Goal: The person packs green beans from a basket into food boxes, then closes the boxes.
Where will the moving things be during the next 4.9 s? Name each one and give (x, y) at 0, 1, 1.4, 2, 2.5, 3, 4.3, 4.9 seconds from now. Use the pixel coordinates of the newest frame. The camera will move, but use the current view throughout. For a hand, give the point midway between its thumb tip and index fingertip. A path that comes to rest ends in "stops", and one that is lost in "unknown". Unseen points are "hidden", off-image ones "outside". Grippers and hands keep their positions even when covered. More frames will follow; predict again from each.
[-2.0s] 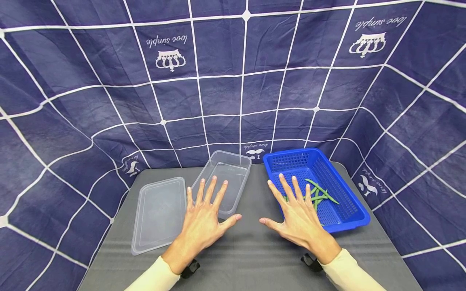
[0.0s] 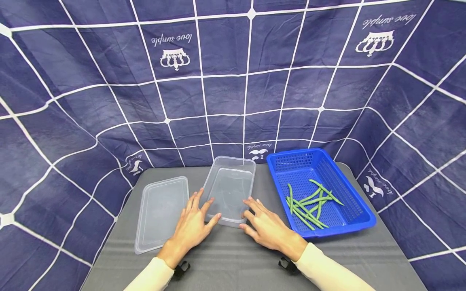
clear plastic food box: (228, 191) (237, 203) stops
green bean: (291, 198) (291, 198) (291, 198) (291, 198) (290, 199) (290, 198) (261, 166) (240, 168)
right hand: (239, 225) (262, 213) (279, 189) (285, 191) (286, 198) (287, 196) (261, 168) (238, 170)

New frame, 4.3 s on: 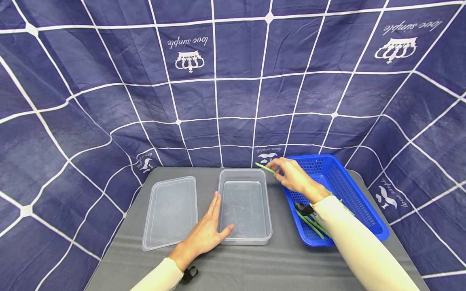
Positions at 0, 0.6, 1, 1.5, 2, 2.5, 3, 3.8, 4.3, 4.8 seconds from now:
green bean: (272, 171) (250, 172) (241, 174) (240, 176) (241, 183) stops
right hand: (271, 172) (248, 173) (237, 176) (236, 178) (244, 178) (265, 177) (290, 181) (300, 210) (300, 216) (301, 211)

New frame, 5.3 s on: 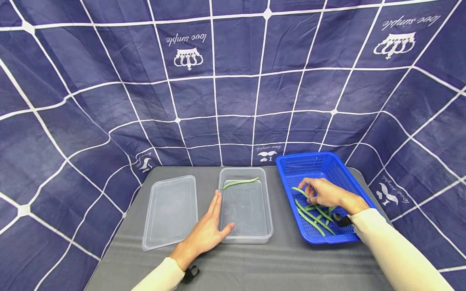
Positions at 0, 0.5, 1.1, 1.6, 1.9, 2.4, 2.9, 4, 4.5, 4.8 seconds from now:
green bean: (308, 196) (307, 186) (290, 176) (271, 174) (261, 174) (249, 174) (241, 175) (243, 191) stops
right hand: (303, 198) (302, 186) (285, 174) (267, 174) (257, 175) (244, 175) (236, 177) (233, 177) (239, 175) (247, 174)

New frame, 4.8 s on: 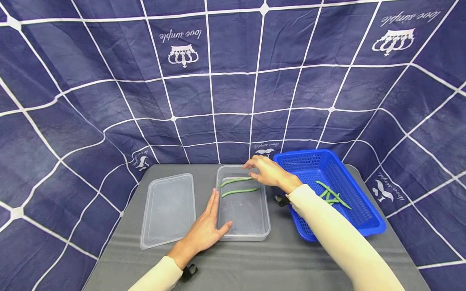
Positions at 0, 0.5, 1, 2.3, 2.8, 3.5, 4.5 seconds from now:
green bean: (331, 201) (331, 201) (331, 201) (331, 201) (313, 200) (315, 199) (308, 186)
right hand: (244, 173) (261, 173) (278, 176) (307, 207) (309, 209) (310, 206) (307, 189)

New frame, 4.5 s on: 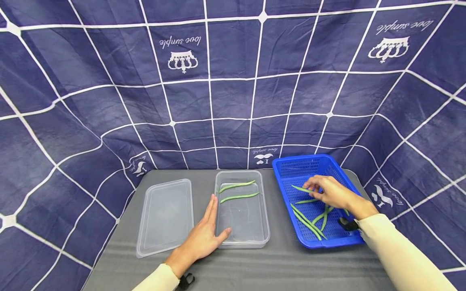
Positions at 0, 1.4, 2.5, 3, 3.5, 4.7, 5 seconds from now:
green bean: (309, 191) (275, 184) (247, 179) (239, 179) (235, 179) (238, 192) (238, 192)
right hand: (307, 193) (272, 186) (243, 181) (233, 181) (228, 182) (238, 182) (246, 182)

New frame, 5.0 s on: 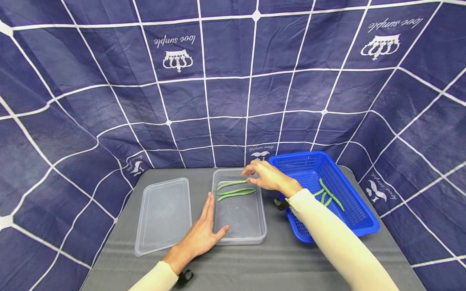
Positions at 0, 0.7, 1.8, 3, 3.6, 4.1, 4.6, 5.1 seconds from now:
green bean: (317, 193) (317, 193) (317, 193) (306, 195) (302, 189) (295, 182) (282, 176) (271, 175)
right hand: (242, 179) (273, 182) (303, 197) (308, 200) (303, 192) (296, 184) (286, 180) (276, 178)

